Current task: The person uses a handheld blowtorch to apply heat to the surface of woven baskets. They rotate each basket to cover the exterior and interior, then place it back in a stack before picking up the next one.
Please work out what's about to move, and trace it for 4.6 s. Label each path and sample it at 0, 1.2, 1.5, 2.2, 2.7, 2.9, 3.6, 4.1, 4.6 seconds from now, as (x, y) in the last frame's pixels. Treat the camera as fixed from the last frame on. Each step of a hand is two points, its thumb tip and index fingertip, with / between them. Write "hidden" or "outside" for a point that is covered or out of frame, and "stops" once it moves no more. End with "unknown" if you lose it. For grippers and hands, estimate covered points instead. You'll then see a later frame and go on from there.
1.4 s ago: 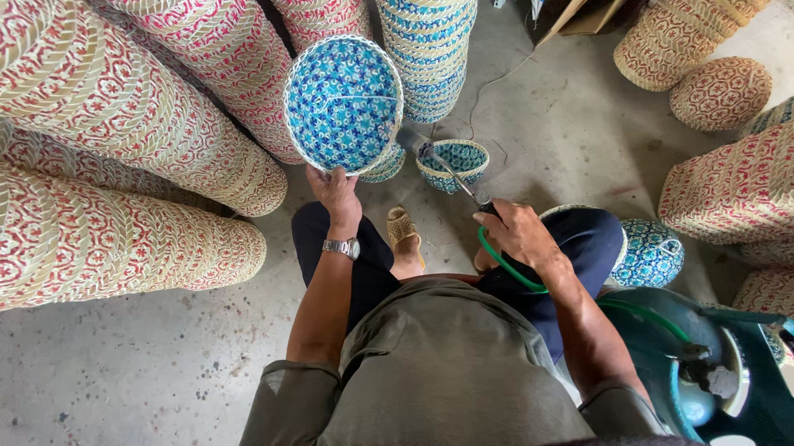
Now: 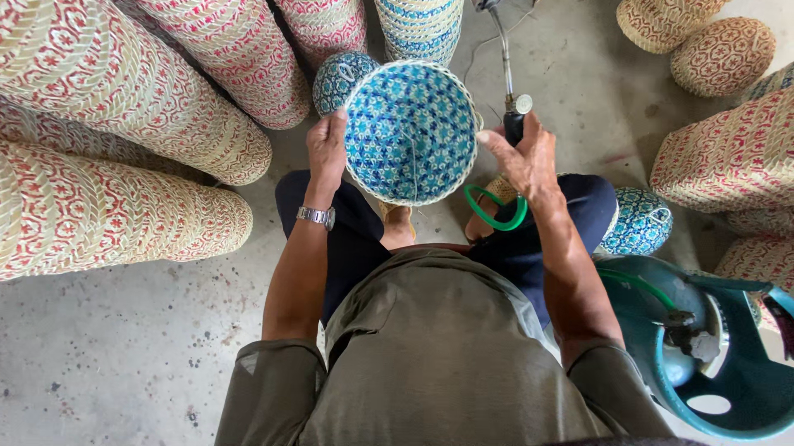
blue woven basket: (411, 133) (455, 155) (479, 126) (457, 152) (448, 185) (446, 202) (453, 215) (458, 191) (459, 145)
gas blowtorch with green hose: (511, 105) (572, 140) (575, 130) (593, 122) (540, 140) (547, 146) (518, 152) (551, 136) (555, 120)
left hand: (342, 112)/(350, 129) (396, 108)/(399, 88) (403, 95)/(399, 68) (402, 119)/(406, 98) (429, 136)/(432, 110) (434, 144)/(441, 127) (455, 158)/(448, 144) (436, 137)/(427, 128) (421, 111)/(395, 72)
right hand: (484, 132)/(513, 127) (546, 153)/(548, 160) (542, 141)/(560, 151) (554, 138)/(570, 137) (511, 160)/(533, 158) (511, 167)/(536, 160) (495, 172)/(519, 166) (522, 151)/(541, 144) (524, 141)/(547, 145)

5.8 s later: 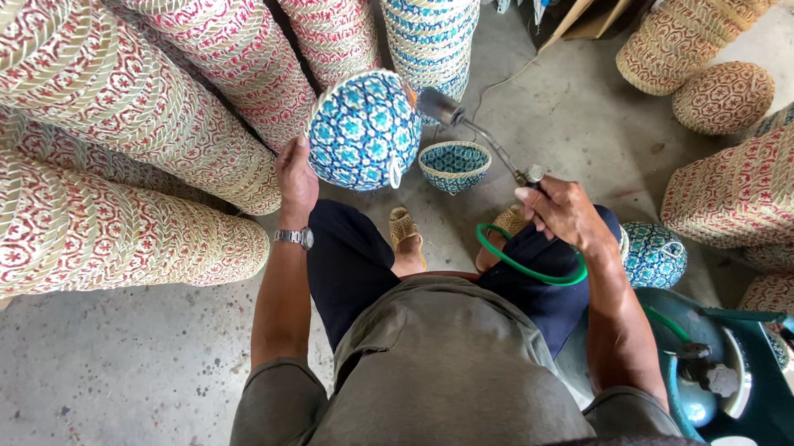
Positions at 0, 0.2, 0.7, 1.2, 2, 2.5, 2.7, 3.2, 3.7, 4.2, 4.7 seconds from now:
blue woven basket: (362, 130) (355, 125) (343, 106) (339, 97) (354, 105) (355, 105) (355, 115) (355, 120) (357, 109) (345, 118) (359, 120)
gas blowtorch with green hose: (521, 178) (512, 192) (499, 198) (513, 181) (490, 174) (497, 182) (521, 160) (516, 164) (501, 185) (523, 136) (563, 124)
left hand: (298, 143)/(309, 138) (290, 140)/(300, 134) (290, 145)/(307, 128) (272, 126)/(290, 111) (311, 116)/(319, 113) (304, 117)/(315, 110) (289, 122)/(298, 114) (299, 131)/(311, 123) (310, 128)/(322, 116) (294, 143)/(304, 131) (352, 150)/(340, 151)
right hand: (519, 199)/(530, 217) (513, 204)/(524, 221) (499, 210)/(515, 226) (511, 204)/(526, 211) (492, 195)/(513, 197) (505, 197)/(520, 205) (520, 175)/(535, 193) (515, 176)/(530, 195) (505, 192)/(523, 204) (522, 152)/(534, 171) (558, 136)/(551, 142)

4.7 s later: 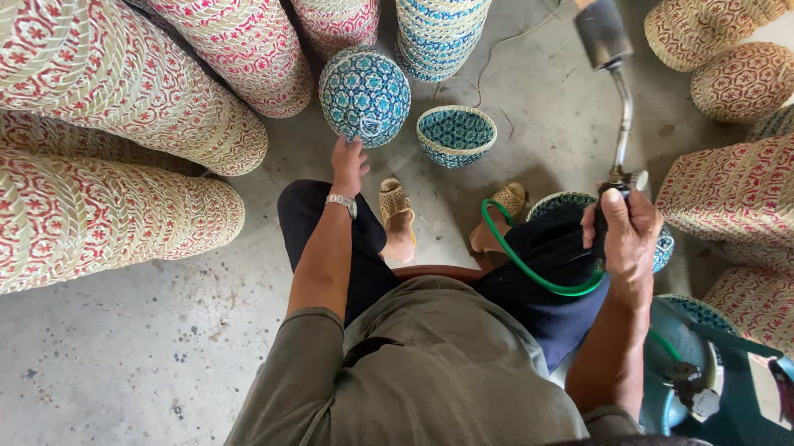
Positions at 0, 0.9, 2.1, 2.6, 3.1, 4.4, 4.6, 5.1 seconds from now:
blue woven basket: (365, 95) (391, 39) (398, 229) stops
blue woven basket: (455, 135) (455, 135) (426, 200) (428, 146) (372, 84) (369, 86) (357, 71) (349, 65)
gas blowtorch with green hose: (617, 177) (637, 144) (616, 141) (609, 181) (570, 235) (556, 205) (548, 221) (527, 242)
left hand: (357, 139)/(342, 135) (351, 75)/(348, 78) (436, 202)/(436, 197) (402, 145)/(401, 151) (288, 104)/(307, 110) (313, 91)/(314, 122) (287, 85)/(303, 102) (275, 106)/(301, 87)
right hand: (609, 192)/(597, 193) (629, 154)/(615, 157) (600, 152)/(593, 161) (608, 191)/(591, 208) (577, 245)/(573, 263) (559, 228)/(562, 241) (553, 240)/(563, 258) (534, 252)/(543, 274)

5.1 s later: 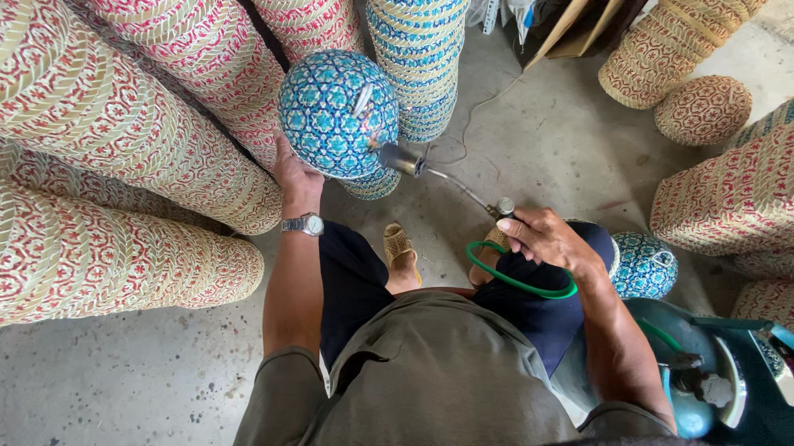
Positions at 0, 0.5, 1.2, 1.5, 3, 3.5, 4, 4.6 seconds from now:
blue woven basket: (337, 114) (355, 130) (335, 106) (338, 104) (352, 122) (329, 110) (336, 123) (384, 129)
gas blowtorch with green hose: (496, 213) (503, 169) (499, 195) (505, 193) (524, 168) (498, 191) (498, 174) (470, 164)
left hand: (275, 132)/(296, 118) (307, 130)/(321, 135) (285, 133)/(296, 119) (281, 131)/(291, 115) (297, 132)/(308, 128) (277, 137)/(289, 123) (354, 168)/(351, 158) (392, 202)/(402, 187)
right hand: (503, 219)/(516, 240) (508, 182)/(516, 196) (501, 208)/(519, 219) (510, 203)/(526, 224) (525, 179)/(537, 202) (503, 195)/(514, 213) (503, 187)/(518, 200) (474, 178)/(491, 182)

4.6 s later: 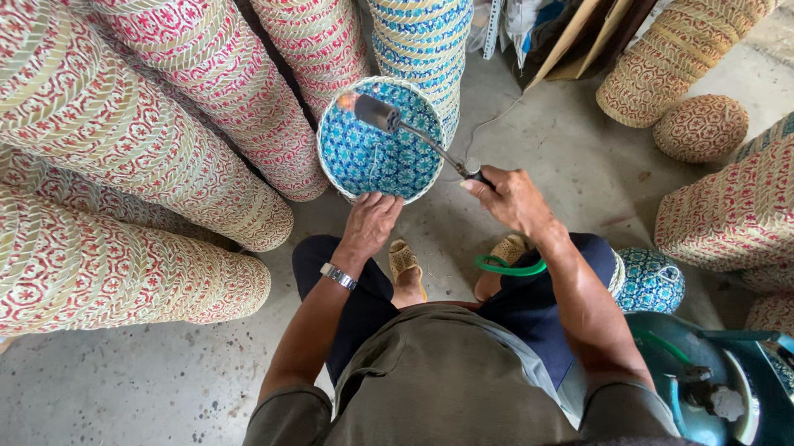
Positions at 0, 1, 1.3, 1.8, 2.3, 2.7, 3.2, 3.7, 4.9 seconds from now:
blue woven basket: (381, 141) (429, 187) (402, 156) (368, 134) (351, 131) (354, 130) (403, 149) (407, 156) (425, 165)
gas blowtorch with green hose: (464, 172) (518, 161) (461, 194) (441, 205) (468, 202) (465, 216) (457, 191) (462, 190) (509, 165)
left hand: (391, 212)/(400, 196) (379, 192)/(384, 192) (368, 193)/(368, 180) (353, 187)/(329, 171) (347, 189)/(318, 174) (344, 188)/(318, 176) (371, 187)/(364, 174) (362, 182)/(370, 179) (408, 218)/(407, 206)
right hand: (468, 185)/(485, 190) (511, 179)/(520, 182) (463, 215)/(480, 215) (448, 221)/(463, 218) (468, 220)/(484, 220) (467, 234)/(484, 234) (465, 209)/(482, 208) (463, 210)/(480, 209) (478, 185)/(504, 187)

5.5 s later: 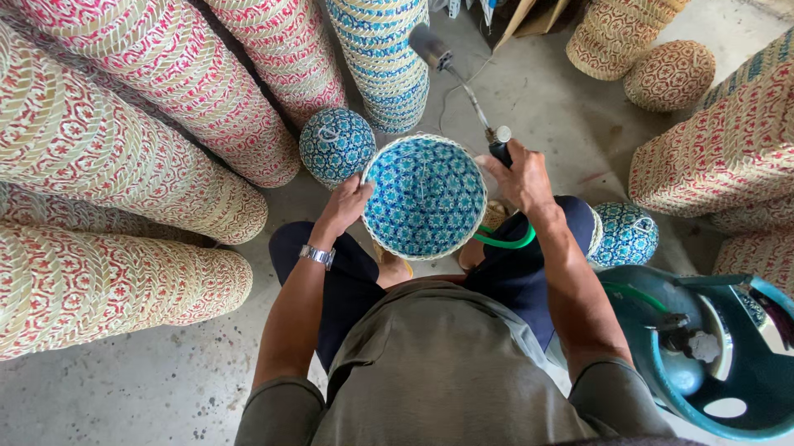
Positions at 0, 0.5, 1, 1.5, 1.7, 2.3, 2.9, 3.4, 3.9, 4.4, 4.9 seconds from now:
blue woven basket: (423, 197) (361, 162) (354, 162) (327, 133) (328, 131) (353, 132) (350, 180) (313, 110) (321, 123) (326, 117) (324, 125)
gas blowtorch with green hose: (491, 134) (476, 170) (472, 170) (485, 187) (484, 170) (451, 182) (525, 136) (543, 126) (538, 105) (547, 107) (537, 105)
left hand: (374, 182)/(370, 189) (324, 174)/(309, 154) (312, 177)/(304, 157) (307, 181)/(307, 172) (318, 181)/(317, 172) (347, 185)/(330, 173) (345, 214)/(338, 202) (323, 171)/(298, 140) (340, 148)/(312, 115) (326, 110)/(324, 111) (326, 128)/(308, 107)
right hand: (480, 160)/(499, 155) (482, 187)/(502, 187) (480, 187)/(503, 191) (491, 196)/(509, 214) (489, 185)/(507, 204) (450, 194)/(465, 190) (521, 149)/(520, 167) (539, 133)/(533, 151) (533, 113)/(526, 131) (542, 113)/(534, 125) (527, 114)/(522, 128)

